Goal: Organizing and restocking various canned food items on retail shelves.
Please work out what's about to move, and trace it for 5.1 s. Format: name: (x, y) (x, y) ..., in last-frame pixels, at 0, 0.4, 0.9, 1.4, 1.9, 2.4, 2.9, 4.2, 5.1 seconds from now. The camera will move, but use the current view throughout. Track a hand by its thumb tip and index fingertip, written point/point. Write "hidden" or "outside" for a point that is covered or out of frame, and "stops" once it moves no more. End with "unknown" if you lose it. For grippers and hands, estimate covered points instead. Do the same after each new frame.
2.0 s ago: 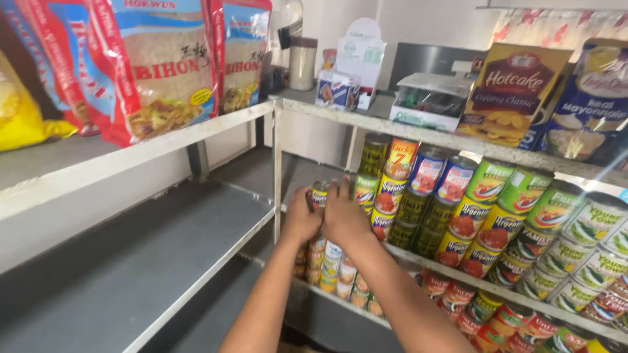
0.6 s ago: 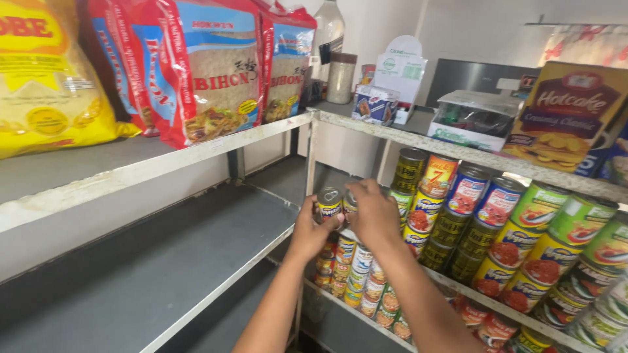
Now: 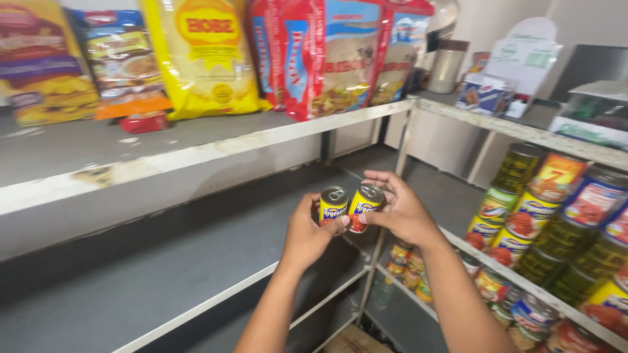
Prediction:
yellow Argentina corned beef can: (334, 207) (226, 238) (112, 300) (64, 332) outside outside outside outside outside
yellow Argentina corned beef can: (364, 208) (263, 231) (170, 275) (175, 275) (175, 275) (175, 275) (175, 275) (175, 275) (169, 280)
left hand: (346, 218)/(329, 199) (237, 248)/(221, 228) (120, 321)/(99, 295) outside/(41, 332) outside outside outside outside (161, 312)/(134, 281)
right hand: (365, 217)/(367, 175) (256, 246)/(251, 198) (157, 300)/(142, 248) outside/(84, 307) outside outside outside outside (178, 285)/(182, 263)

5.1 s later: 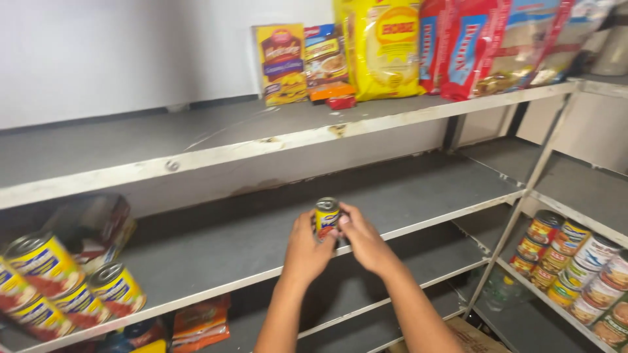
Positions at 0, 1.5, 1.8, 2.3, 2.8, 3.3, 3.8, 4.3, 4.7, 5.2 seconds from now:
yellow Argentina corned beef can: (327, 219) (111, 238) (98, 246) (96, 245) (94, 246) (95, 245) (95, 243) (89, 249) stops
left hand: (334, 232)/(315, 209) (73, 317)/(67, 307) (72, 316)/(66, 305) (71, 307)/(70, 300) (65, 309)/(63, 296) (68, 307)/(65, 292) (73, 305)/(73, 293) (68, 312)/(65, 301) (115, 320)/(114, 318) (231, 278)/(229, 278)
right hand: (344, 217)/(340, 206) (88, 275)/(104, 237) (77, 282)/(89, 244) (77, 279)/(93, 242) (78, 280)/(93, 242) (92, 283)/(97, 250) (95, 282)/(100, 252) (92, 285)/(97, 253) (116, 281)/(126, 244) (223, 264)/(229, 226)

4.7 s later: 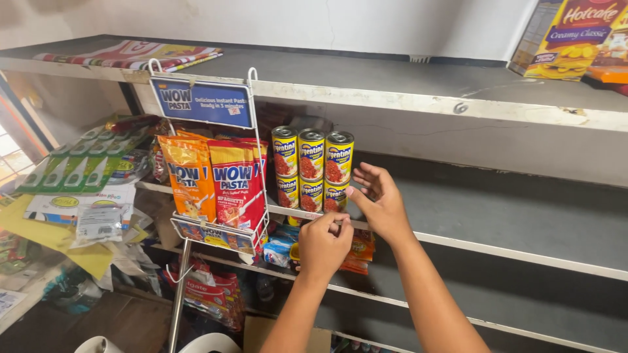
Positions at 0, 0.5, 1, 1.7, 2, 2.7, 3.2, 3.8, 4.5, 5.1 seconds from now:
left hand: (348, 220)/(346, 218) (455, 234)/(450, 232) outside outside outside outside outside outside outside outside
right hand: (350, 191)/(361, 166) (459, 217)/(475, 186) outside outside outside outside outside outside outside outside

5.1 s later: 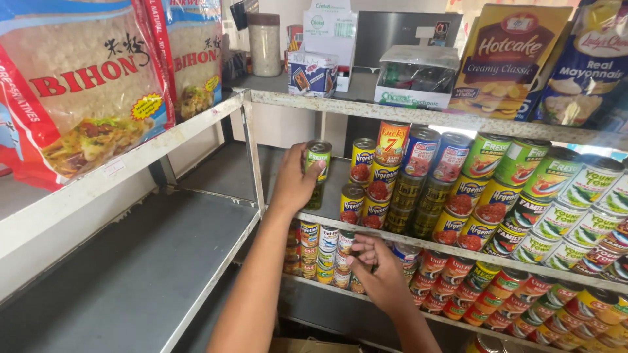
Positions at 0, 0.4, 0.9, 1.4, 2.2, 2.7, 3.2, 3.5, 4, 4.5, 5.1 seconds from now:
yellow Argentina corned beef can: (351, 204) (351, 204) (351, 204) (351, 203) (367, 240) (376, 253) (375, 245) (365, 227) (281, 252) (121, 343) outside
yellow Argentina corned beef can: (362, 161) (362, 161) (362, 161) (362, 161) (362, 161) (362, 158) (356, 185) (339, 227) (239, 320) outside outside
left hand: (321, 162)/(310, 146) (318, 167)/(307, 150) (322, 183)/(287, 157) (362, 212)/(350, 188) (351, 185)/(345, 154) (363, 167)/(362, 148) (347, 187)/(344, 165) (327, 218)/(325, 196) (255, 276)/(244, 246) outside outside
right hand: (349, 258)/(356, 237) (342, 247)/(351, 225) (339, 241)/(356, 212) (358, 257)/(362, 246) (353, 260)/(362, 234) (362, 270)/(373, 240) (374, 252)/(374, 230) (367, 234)/(364, 213) (281, 257)/(274, 237) outside/(120, 336) outside

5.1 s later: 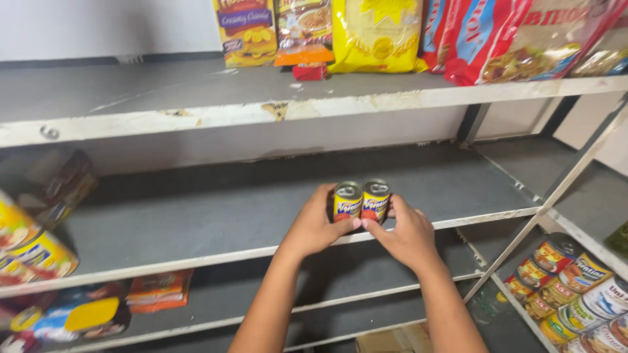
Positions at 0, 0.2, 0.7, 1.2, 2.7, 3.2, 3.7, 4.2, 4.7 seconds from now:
yellow Argentina corned beef can: (347, 204) (349, 205) (334, 208) (253, 210) (90, 237) (86, 220) (78, 215) (60, 215) hidden
left hand: (357, 223)/(340, 187) (360, 220)/(339, 189) (334, 221)/(327, 196) (252, 227)/(242, 202) (87, 271)/(53, 248) (126, 253)/(74, 234) (154, 238)/(87, 222) (152, 233)/(100, 221) (151, 231)/(100, 220)
right hand: (364, 224)/(384, 203) (371, 223)/(405, 188) (340, 231)/(349, 203) (260, 226)/(266, 201) (102, 254)/(103, 225) (109, 232)/(97, 212) (101, 221)/(76, 203) (72, 224)/(56, 202) (69, 227)/(45, 212)

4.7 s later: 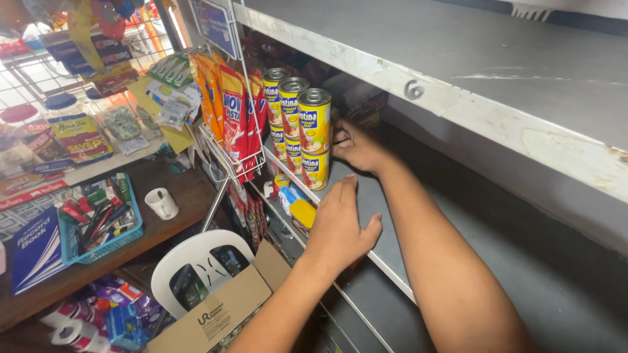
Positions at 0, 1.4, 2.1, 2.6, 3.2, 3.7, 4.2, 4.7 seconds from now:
yellow Argentina corned beef can: outside outside outside outside (517, 304) (387, 197) (349, 113) (327, 94)
left hand: (376, 216)/(352, 175) (373, 217)/(349, 176) outside outside (492, 296)/(512, 253) (374, 227)/(372, 183) (303, 192)/(286, 168) (296, 169)/(277, 147)
right hand: (331, 152)/(328, 130) (337, 152)/(333, 133) outside outside (507, 335)/(543, 278) (387, 223)/(396, 179) (345, 134)/(352, 112) (331, 125)/(329, 100)

